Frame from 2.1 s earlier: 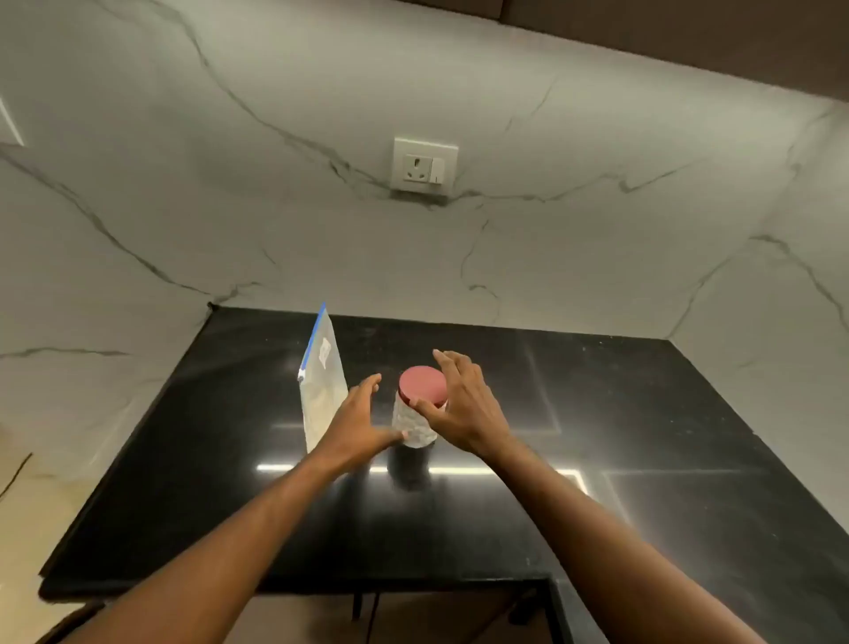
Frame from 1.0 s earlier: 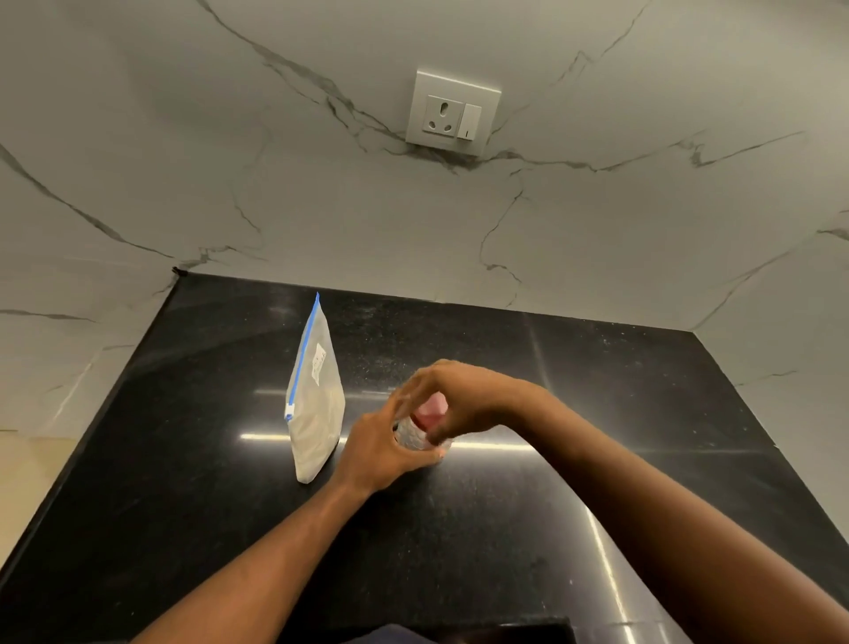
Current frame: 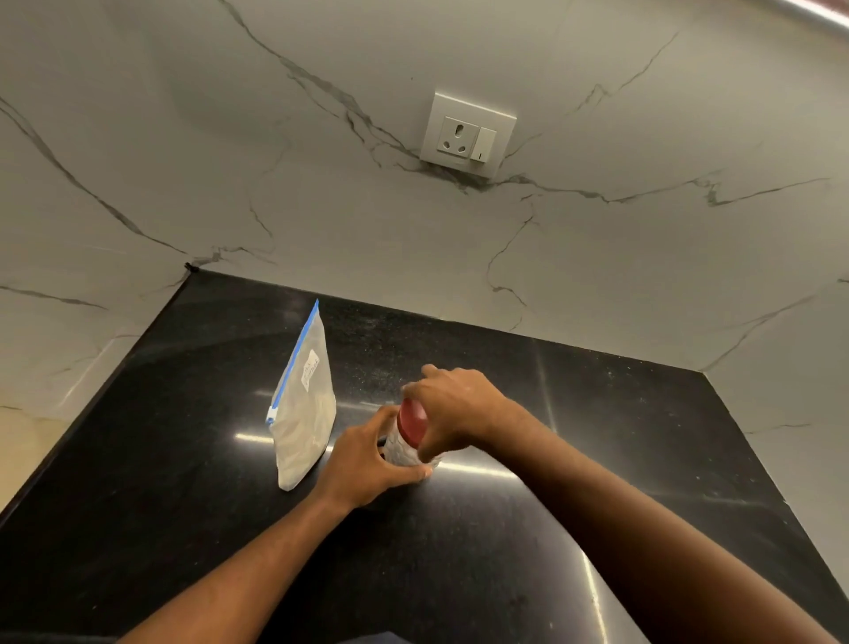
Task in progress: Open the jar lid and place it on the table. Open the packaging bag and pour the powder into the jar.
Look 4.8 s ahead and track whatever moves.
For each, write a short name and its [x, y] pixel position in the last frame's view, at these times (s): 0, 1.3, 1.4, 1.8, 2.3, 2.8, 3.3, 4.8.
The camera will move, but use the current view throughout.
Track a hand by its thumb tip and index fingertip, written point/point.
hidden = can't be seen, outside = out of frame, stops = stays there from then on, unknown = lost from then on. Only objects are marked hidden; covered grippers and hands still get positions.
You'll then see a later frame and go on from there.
red jar lid: [414, 422] [472, 435] stops
clear bag with blue zipper: [304, 401] [304, 401] [304, 401] [304, 401] [301, 426] [298, 415] [302, 407] [298, 398]
left hand: [432, 471]/[408, 409] [434, 468]/[391, 395] [430, 462]/[381, 391] [311, 424]/[300, 410] [265, 435]/[251, 424] [255, 432]/[246, 427] [256, 430]/[245, 430] [330, 324]/[323, 355]
right hand: [414, 450]/[406, 395] [459, 450]/[477, 436] [468, 436]/[478, 423] [357, 379]/[353, 365] [268, 408]/[234, 403] [287, 386]/[258, 375] [341, 331]/[321, 318] [353, 361]/[345, 367]

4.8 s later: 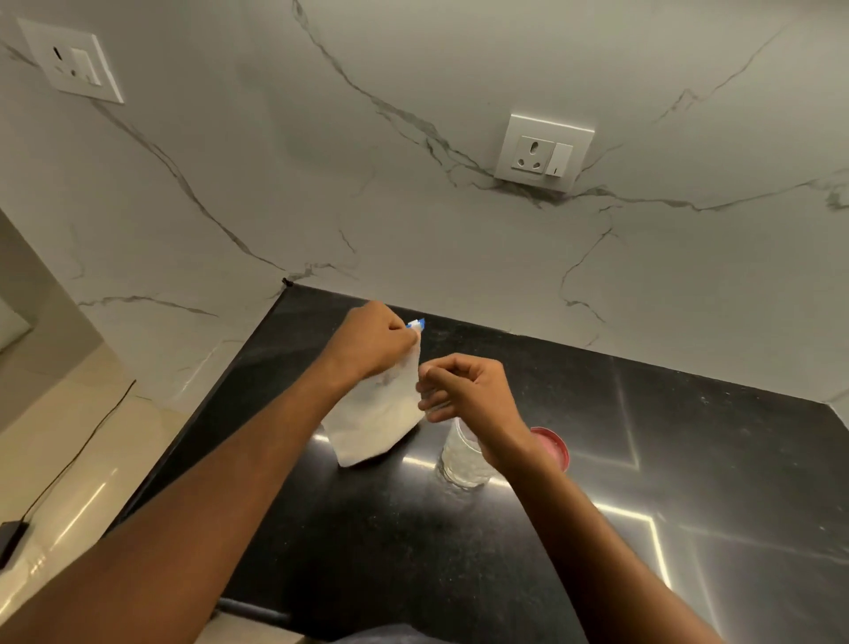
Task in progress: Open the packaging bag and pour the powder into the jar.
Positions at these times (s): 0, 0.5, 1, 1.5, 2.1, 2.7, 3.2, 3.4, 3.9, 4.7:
clear bag with blue zipper: [375, 401] [491, 308] [571, 348] [592, 378] [588, 390] [574, 395] [565, 383] [563, 388] [564, 382] [570, 376]
left hand: [407, 333]/[400, 361] [539, 229]/[535, 250] [619, 267]/[620, 290] [569, 317]/[567, 331] [520, 350]/[522, 352] [488, 371]/[487, 363] [475, 368]/[478, 355] stops
right hand: [428, 368]/[420, 373] [557, 342]/[538, 352] [651, 386]/[641, 386] [711, 377]/[690, 377] [709, 380]/[688, 385] [678, 367]/[685, 355] [676, 357]/[687, 341] [670, 355]/[680, 341] [670, 342]/[675, 330] [677, 329]/[684, 318]

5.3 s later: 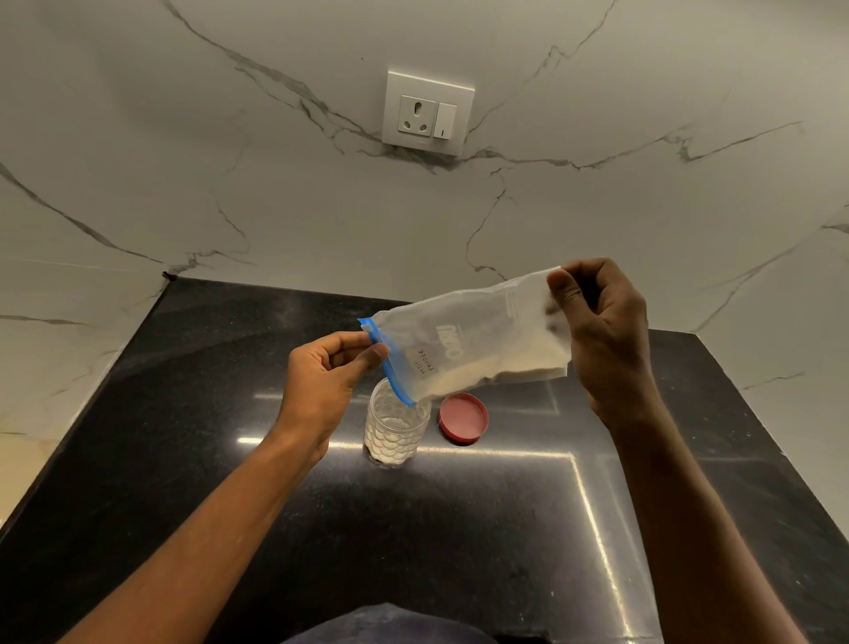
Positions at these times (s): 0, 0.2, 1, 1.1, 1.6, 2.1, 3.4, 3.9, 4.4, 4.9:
clear bag with blue zipper: [471, 336] [469, 342] [462, 346] [463, 347] [474, 358] [476, 357] [466, 345] stops
left hand: [380, 349]/[377, 331] [378, 352]/[375, 335] [378, 359]/[375, 343] [388, 367]/[381, 357] [504, 329]/[496, 305] [500, 319]/[501, 322] [391, 366]/[383, 339] stops
right hand: [557, 272]/[556, 276] [541, 284]/[552, 273] [522, 288]/[527, 265] [522, 293]/[527, 269] [536, 305]/[538, 283] [527, 350]/[521, 337] [530, 321]/[522, 321] [523, 312]/[523, 307] [532, 301]/[527, 297] [530, 300]/[526, 296]

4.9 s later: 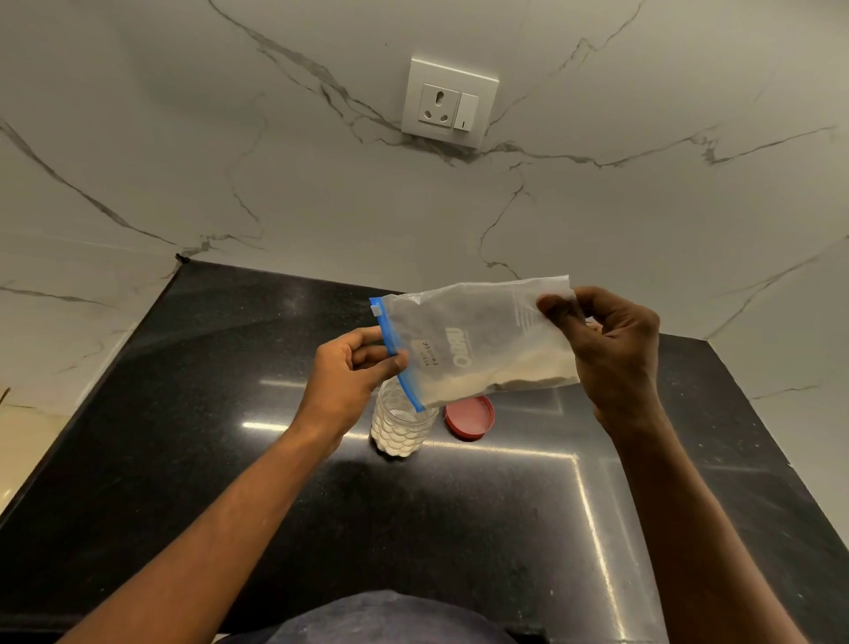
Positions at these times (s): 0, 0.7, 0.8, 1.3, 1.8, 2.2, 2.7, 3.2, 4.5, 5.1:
clear bag with blue zipper: [478, 340] [476, 338] [476, 339] [471, 336] [472, 335] [467, 336] [470, 333] [472, 333] [460, 333] [458, 335]
right hand: [547, 298]/[543, 294] [541, 295]/[542, 291] [541, 295]/[542, 291] [538, 295]/[538, 291] [540, 290]/[536, 290] [537, 294]/[533, 291] [537, 291]/[533, 288] [536, 289]/[537, 286] [520, 282]/[514, 282] [515, 284]/[512, 285]

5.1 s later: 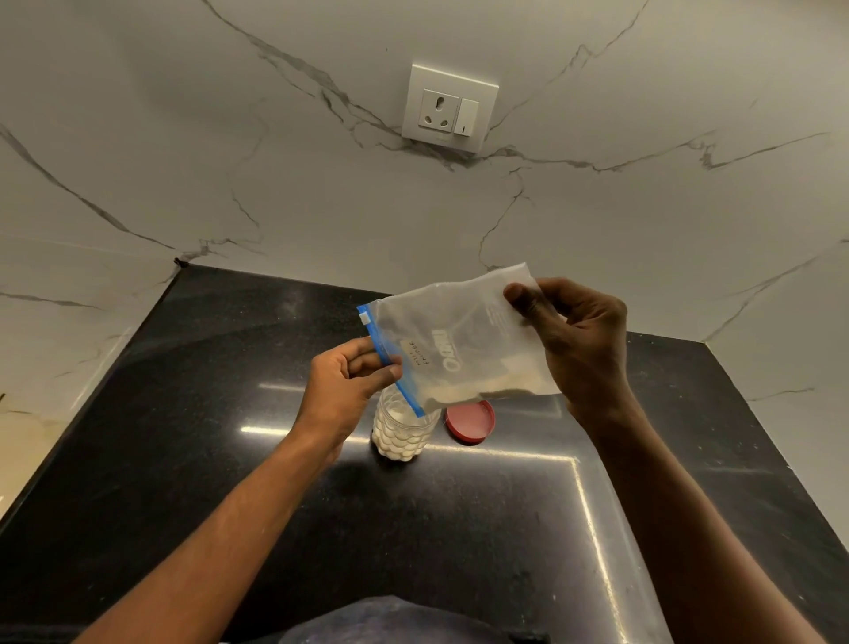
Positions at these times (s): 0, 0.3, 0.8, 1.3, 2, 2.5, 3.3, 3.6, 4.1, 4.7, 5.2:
clear bag with blue zipper: [460, 340] [455, 343] [462, 351] [460, 356] [451, 359] [445, 348] [445, 351] [446, 351] [442, 353] [437, 352] [458, 341]
left hand: [397, 368]/[393, 341] [396, 374]/[391, 348] [433, 348]/[387, 271] [454, 308]/[454, 312] [387, 381]/[381, 357] [382, 379]/[376, 357] [380, 381]/[375, 364] [379, 386]/[374, 366] [384, 385]/[378, 364] [387, 391]/[385, 369] [384, 380]/[382, 360]
right hand: [517, 289]/[514, 290] [507, 296]/[502, 296] [520, 302]/[515, 310] [520, 370]/[517, 357] [521, 360]/[525, 356] [514, 350]/[509, 340] [516, 338]/[519, 328] [512, 341]/[516, 330] [490, 377]/[498, 356] [474, 373]/[485, 350] [497, 374]/[505, 365]

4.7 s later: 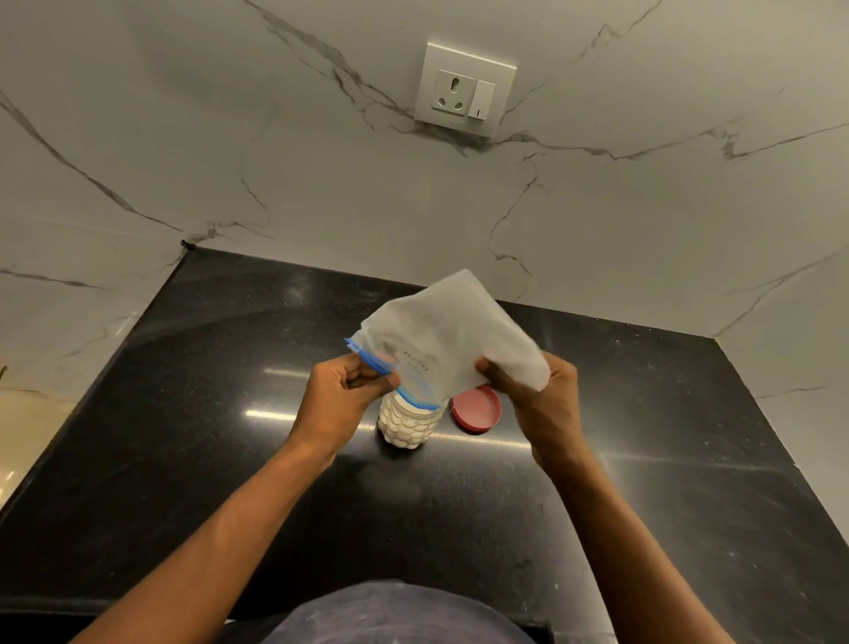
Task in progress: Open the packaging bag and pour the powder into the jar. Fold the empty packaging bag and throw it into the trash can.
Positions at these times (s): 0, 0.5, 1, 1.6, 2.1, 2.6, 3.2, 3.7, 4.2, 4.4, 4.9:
clear bag with blue zipper: [447, 340] [468, 330] [481, 323] [499, 321] [486, 318] [509, 323] [513, 355] [505, 364] [517, 351] [507, 336] [475, 328]
left hand: [395, 378]/[393, 356] [392, 367]/[391, 347] [397, 362]/[400, 339] [408, 337]/[391, 307] [425, 289]/[427, 269] [462, 279]/[476, 247] [549, 272]/[549, 273] [468, 278]/[470, 284] [443, 275]/[444, 273] [442, 258]/[435, 239] [442, 294]/[446, 288]
right hand: [483, 363]/[496, 340] [507, 364]/[515, 355] [518, 350]/[537, 309] [550, 339]/[545, 337] [518, 376]/[540, 363] [572, 249]/[571, 238] [566, 277]/[562, 273] [578, 271]/[574, 276] [598, 264]/[593, 263] [596, 262]/[590, 262] [512, 340]/[506, 316]

